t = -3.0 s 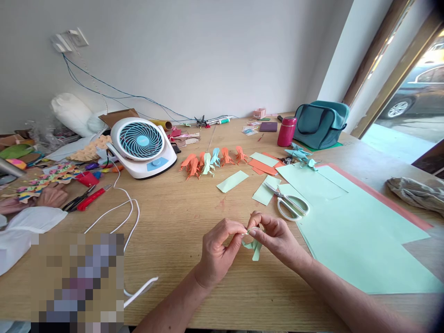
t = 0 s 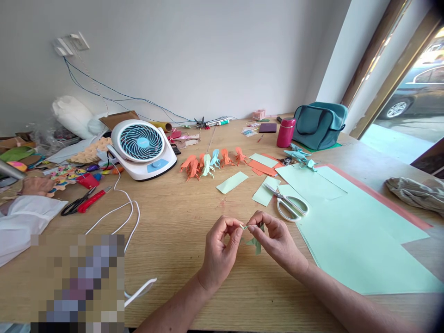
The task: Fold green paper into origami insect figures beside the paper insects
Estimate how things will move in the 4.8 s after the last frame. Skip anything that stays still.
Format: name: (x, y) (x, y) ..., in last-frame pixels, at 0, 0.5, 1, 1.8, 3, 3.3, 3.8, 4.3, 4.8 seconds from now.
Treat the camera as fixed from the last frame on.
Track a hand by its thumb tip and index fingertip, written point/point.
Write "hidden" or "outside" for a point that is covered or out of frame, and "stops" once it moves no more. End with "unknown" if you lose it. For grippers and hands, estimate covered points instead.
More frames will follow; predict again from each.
light green origami insect: (255, 240) (253, 234) (248, 228) (247, 227) (248, 239) (240, 226) (231, 212) (240, 214) (241, 213)
left hand: (241, 228)/(242, 230) (242, 225)/(238, 231) (236, 220)/(230, 226) (224, 212)/(231, 213) (245, 233)/(243, 240) (239, 220)/(235, 226) (229, 213)/(225, 217) (243, 220)/(238, 224) (244, 220)/(240, 228)
right hand: (249, 225)/(252, 233) (249, 229)/(249, 214) (248, 228)/(249, 206) (247, 229)/(253, 200) (244, 240)/(243, 211) (250, 223)/(253, 200) (241, 230)/(242, 239) (243, 221)/(246, 233) (242, 222)/(253, 233)

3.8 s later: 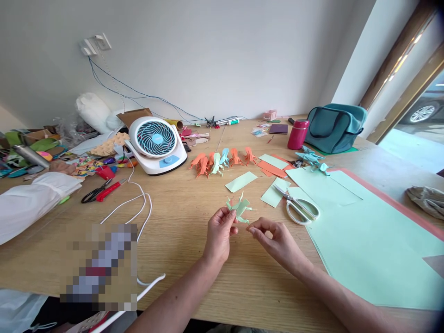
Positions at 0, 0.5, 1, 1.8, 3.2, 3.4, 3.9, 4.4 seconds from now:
light green origami insect: (240, 210) (250, 212) (250, 211) (250, 213) (253, 217) (254, 220) (257, 223) (254, 218)
left hand: (239, 211)/(234, 215) (253, 219)/(247, 223) (253, 219)/(248, 227) (252, 219)/(248, 226) (256, 226)/(246, 234) (257, 229)/(250, 236) (258, 231)/(252, 237) (254, 224)/(251, 229)
right hand: (250, 228)/(250, 237) (252, 220)/(255, 231) (252, 220)/(262, 233) (254, 219)/(256, 226) (260, 223)/(261, 230) (261, 225)/(262, 229) (263, 228)/(264, 235) (261, 222)/(261, 228)

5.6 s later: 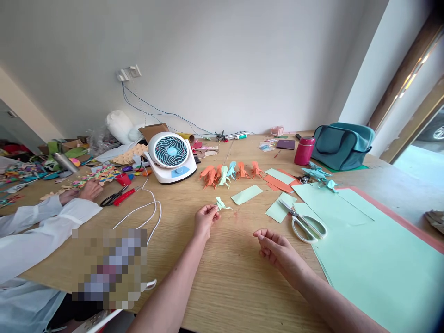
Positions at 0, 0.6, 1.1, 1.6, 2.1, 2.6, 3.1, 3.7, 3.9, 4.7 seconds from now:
green paper strip: (247, 194) (247, 194) (247, 194) (247, 194) (247, 194) (248, 191) (266, 179) (280, 181) stops
left hand: (221, 205)/(217, 208) (221, 213)/(224, 203) (209, 216)/(211, 207) (219, 218)/(215, 210) (220, 209)/(221, 206) (215, 205)/(216, 203) (214, 205)/(217, 202) (213, 203)/(215, 201) (213, 204)/(214, 201) (210, 203)/(212, 201)
right hand: (259, 234)/(256, 238) (255, 237)/(254, 242) (254, 236)/(254, 243) (253, 235)/(253, 243) (254, 241)/(251, 244) (237, 201)/(239, 194) (271, 175)/(265, 174) (282, 207)/(274, 198) (281, 218)/(276, 220) (282, 212)/(266, 206)

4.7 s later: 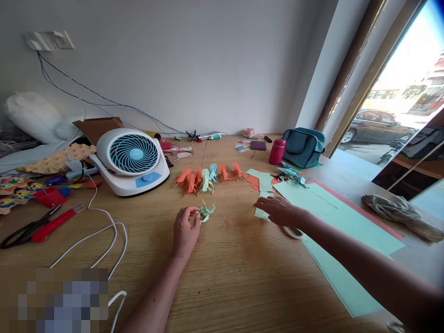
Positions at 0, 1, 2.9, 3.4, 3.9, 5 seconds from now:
light green origami insect: (206, 212) (205, 211) (205, 211) (208, 208) (207, 206) (194, 208)
green paper strip: (263, 207) (269, 174) (274, 180) stops
small green paper sheet: (312, 200) (312, 200) (315, 199) (311, 202) (305, 205) (251, 228)
left hand: (197, 215)/(198, 212) (196, 213)/(195, 212) (194, 214)/(194, 211) (209, 221)/(215, 216) (211, 222)/(216, 218) (223, 235)/(238, 218)
right hand: (270, 212)/(254, 208) (272, 184)/(268, 179) (323, 189)/(324, 188) unknown

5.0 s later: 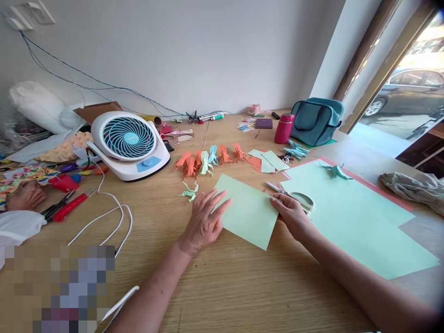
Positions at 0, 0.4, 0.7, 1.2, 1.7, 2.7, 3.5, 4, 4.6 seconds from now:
small green paper sheet: (246, 210) (235, 226) (227, 220) (232, 220) (236, 223) (238, 203) (242, 218) (237, 219) (237, 217)
left hand: (219, 217)/(232, 200) (241, 244)/(256, 229) (244, 236)/(252, 230) (241, 229)/(238, 243) (236, 220)/(219, 235) (252, 239)/(253, 215) (238, 223)/(236, 238) (249, 224)/(249, 228) (246, 230)/(242, 236)
right hand: (270, 197)/(267, 201) (261, 209)/(258, 210) (277, 219)/(265, 212) (268, 223)/(262, 219) (266, 214)/(269, 225) (270, 206)/(267, 195) (266, 220)/(268, 224) (266, 227)/(263, 227) (269, 224)/(264, 219)

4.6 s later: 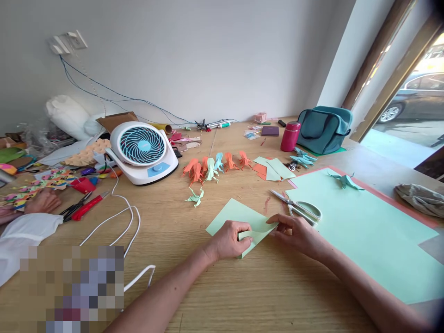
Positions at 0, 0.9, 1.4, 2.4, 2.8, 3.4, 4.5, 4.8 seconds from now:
small green paper sheet: (240, 225) (239, 223) (243, 221) (241, 226) (242, 231) (244, 236) (236, 252) (237, 249)
left hand: (249, 239)/(245, 245) (261, 246)/(257, 245) (260, 244)/(257, 245) (246, 232)/(244, 233) (244, 227)/(241, 228) (245, 224)/(242, 227) (246, 228)/(237, 235) (246, 226)/(238, 229)
right hand: (272, 233)/(267, 228) (271, 232)/(265, 222) (278, 230)/(272, 224) (277, 235)/(269, 228) (275, 233)/(271, 234) (271, 228)/(271, 230) (272, 221)/(273, 226) (273, 220)/(272, 216)

